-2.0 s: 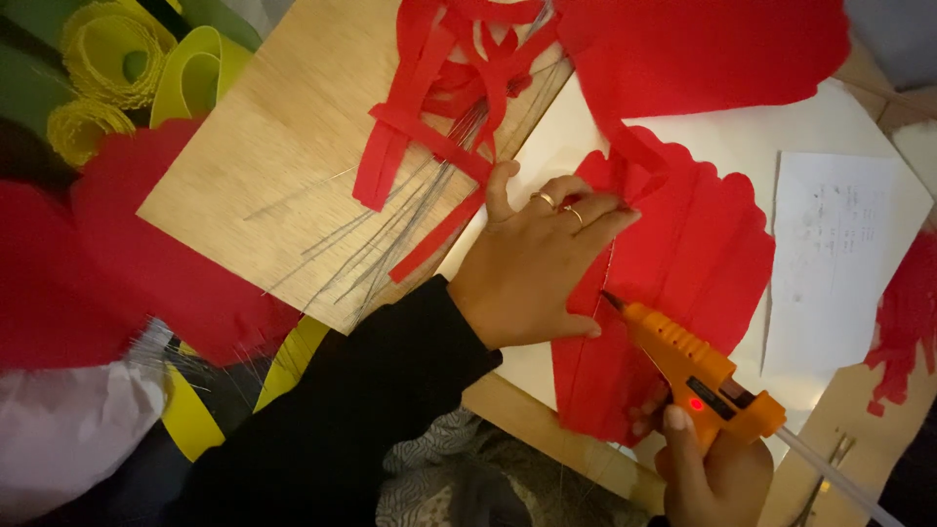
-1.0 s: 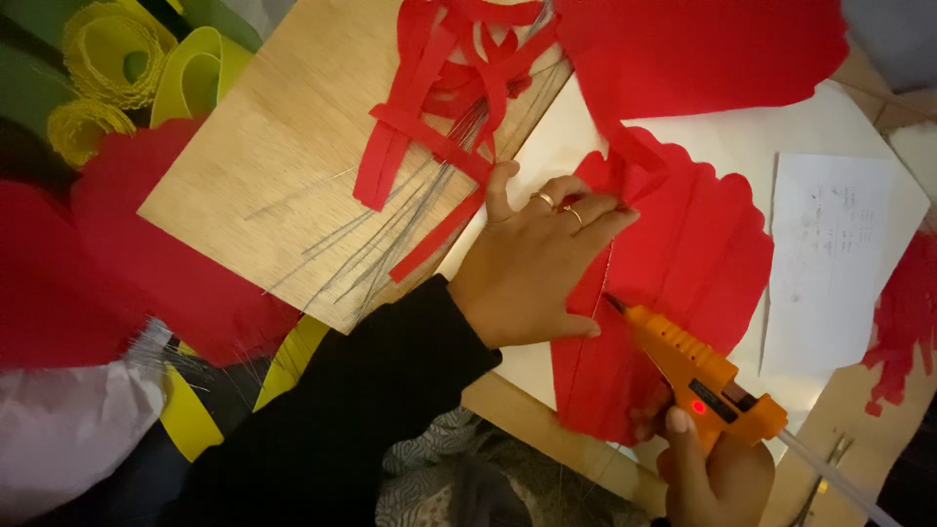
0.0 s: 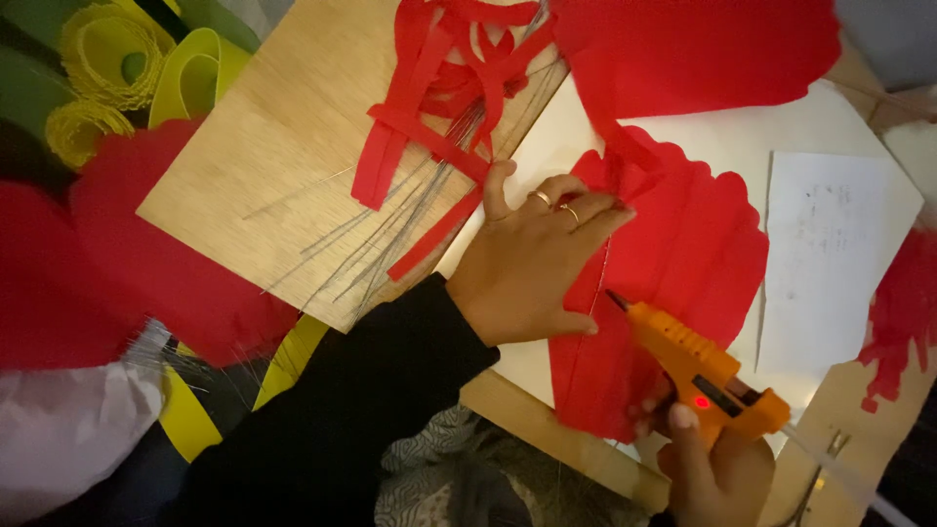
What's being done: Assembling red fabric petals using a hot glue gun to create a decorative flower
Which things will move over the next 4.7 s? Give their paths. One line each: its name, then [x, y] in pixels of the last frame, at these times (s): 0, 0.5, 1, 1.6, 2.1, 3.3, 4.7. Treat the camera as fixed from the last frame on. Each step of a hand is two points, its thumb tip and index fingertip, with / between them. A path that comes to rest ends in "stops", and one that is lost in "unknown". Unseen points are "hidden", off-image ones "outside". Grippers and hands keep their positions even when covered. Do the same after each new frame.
orange hot glue gun: [703, 373] [834, 300] [818, 303] stops
long red fabric strip: [625, 146] [625, 146] [628, 206] [604, 307] [603, 329] [592, 300] [595, 313]
left hand: [597, 336]/[626, 207] [592, 338]/[648, 198] [589, 336]/[635, 165] [592, 336]/[616, 222] [566, 354]/[615, 228] [593, 321]/[619, 221] [584, 352]/[610, 248]
right hand: [684, 402]/[673, 401] [842, 314]/[786, 325] [618, 241]/[648, 184] [620, 337]/[622, 335] [594, 378]/[582, 352] [595, 300]/[602, 253] [597, 337]/[594, 339]

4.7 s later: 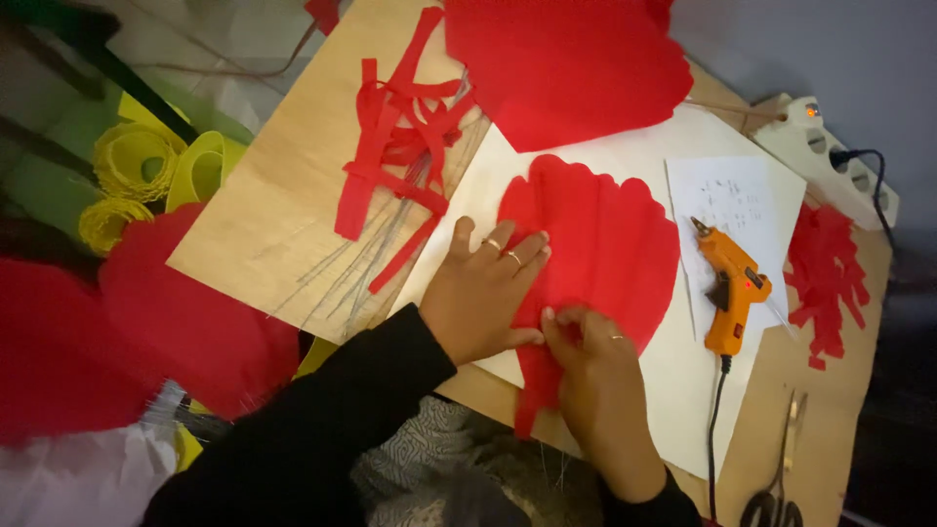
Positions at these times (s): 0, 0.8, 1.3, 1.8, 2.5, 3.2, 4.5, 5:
orange hot glue gun: [733, 274] [733, 274] [733, 274] [733, 274] [733, 274] [793, 275] [636, 331] [627, 321]
long red fabric strip: [542, 300] [547, 306] [543, 300] [564, 209] [561, 173] stops
left hand: [542, 337]/[544, 246] [534, 323]/[550, 289] [523, 299]/[550, 283] [533, 297]/[556, 245] [540, 295]/[556, 267] [536, 307]/[559, 261] [538, 327]/[554, 245] [539, 330]/[550, 244]
right hand: [547, 320]/[550, 326] [543, 410]/[520, 378] [559, 407]/[519, 379] [589, 313]/[579, 287] [759, 306]/[761, 316] [784, 318]/[773, 304] [617, 361]/[625, 348] [611, 349]/[614, 361]

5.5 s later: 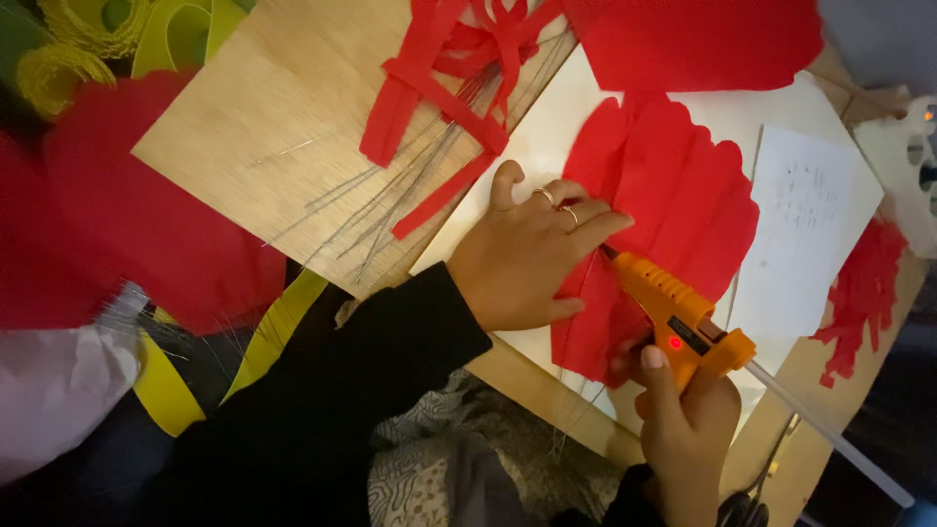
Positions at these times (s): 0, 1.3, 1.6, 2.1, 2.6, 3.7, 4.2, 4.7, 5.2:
orange hot glue gun: [679, 315] [680, 318] [680, 317] [679, 317] [681, 326] [682, 331] [676, 335] stops
right hand: [656, 345]/[636, 351] [655, 351]/[636, 352] [654, 351]/[639, 351] [655, 351]/[648, 348] [659, 358]/[648, 363] [660, 364]/[639, 373] [653, 366]/[641, 366] [652, 367]/[638, 364] [652, 370]/[635, 385]

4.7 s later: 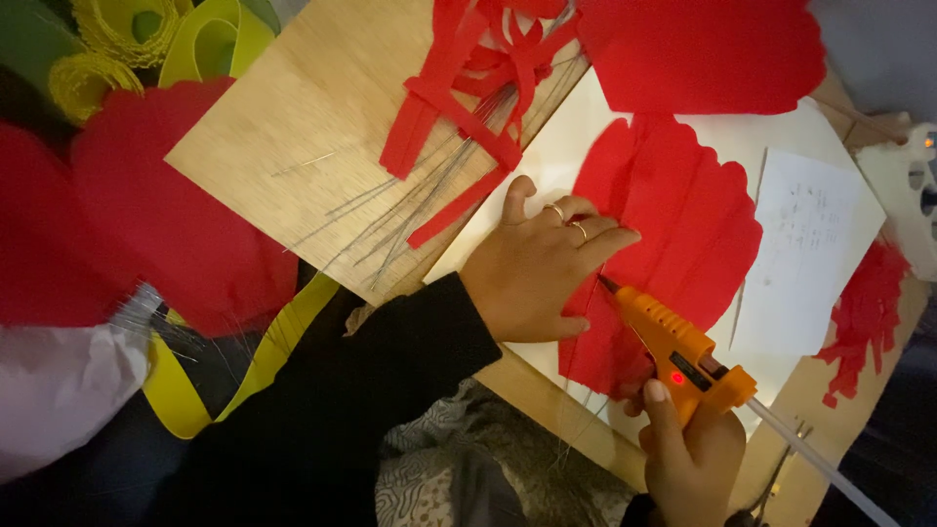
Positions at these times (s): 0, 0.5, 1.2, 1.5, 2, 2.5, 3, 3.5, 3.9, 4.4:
orange hot glue gun: [682, 351] [681, 353] [683, 360] [683, 361] [681, 362] [678, 367] stops
right hand: [659, 381]/[644, 378] [659, 384]/[641, 399] [661, 393]/[641, 404] [660, 392]/[637, 409] [657, 393]/[642, 398] [654, 396]/[635, 405] [657, 396]/[639, 403] [658, 400]/[644, 409] [658, 403]/[643, 422] [658, 405]/[648, 406]

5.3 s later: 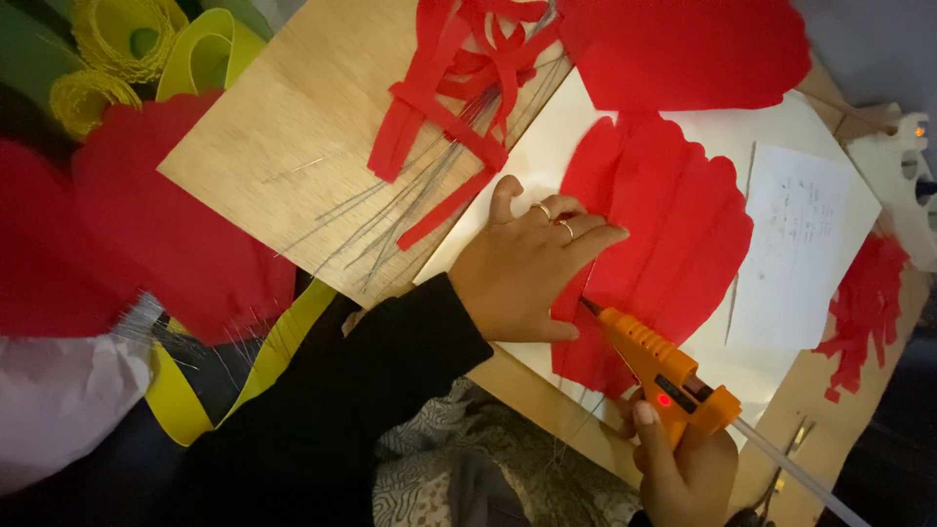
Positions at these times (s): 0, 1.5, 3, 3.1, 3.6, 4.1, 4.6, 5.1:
orange hot glue gun: [668, 373] [668, 380] [668, 387] [667, 386] [665, 387] [665, 394] stops
right hand: [647, 400]/[636, 415] [649, 412]/[637, 416] [647, 413]/[636, 417] [647, 417]/[638, 416] [645, 415]/[632, 410] [644, 421]/[632, 432] [645, 427]/[640, 415] [643, 430]/[639, 416]

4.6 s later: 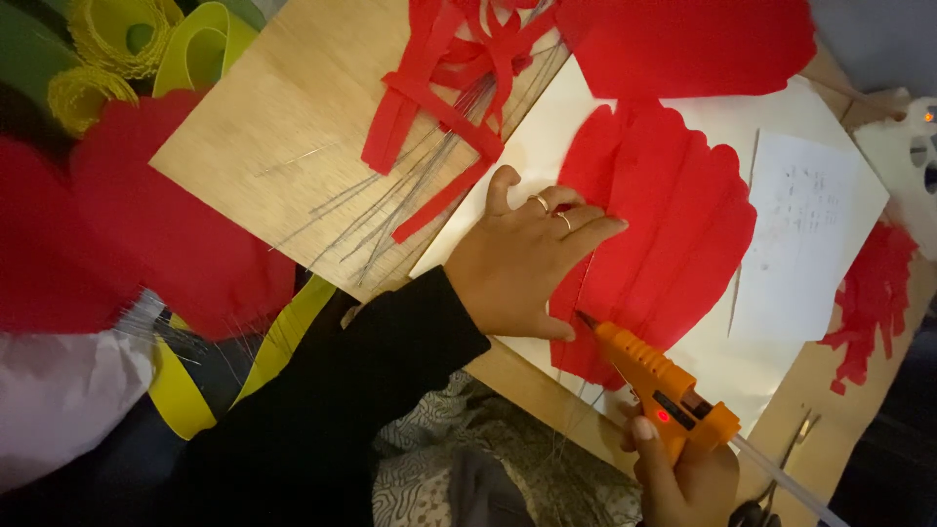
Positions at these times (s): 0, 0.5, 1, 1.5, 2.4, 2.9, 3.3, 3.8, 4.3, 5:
orange hot glue gun: [666, 389] [665, 393] [664, 399] [660, 398] [673, 400] [861, 336] [817, 310] stops
long red fabric strip: [637, 129] [637, 129] [637, 129] [637, 129] [637, 129] [637, 129] [637, 129] [610, 237] [603, 271] [599, 265]
left hand: [574, 340]/[617, 216] [575, 341]/[620, 220] [577, 336]/[610, 242] [576, 351]/[611, 236] [571, 356]/[625, 245] [561, 350]/[621, 230] [568, 351]/[615, 226] [573, 351]/[606, 227] [572, 350]/[605, 223] [567, 370]/[605, 219]
right hand: [645, 420]/[641, 408] [643, 423]/[640, 409] [639, 425]/[638, 402] [638, 428]/[629, 412] [652, 430]/[638, 413] [849, 354]/[802, 333] [788, 322]/[786, 368] [636, 270]/[656, 240] [611, 291]/[612, 287] [576, 358]/[574, 330]

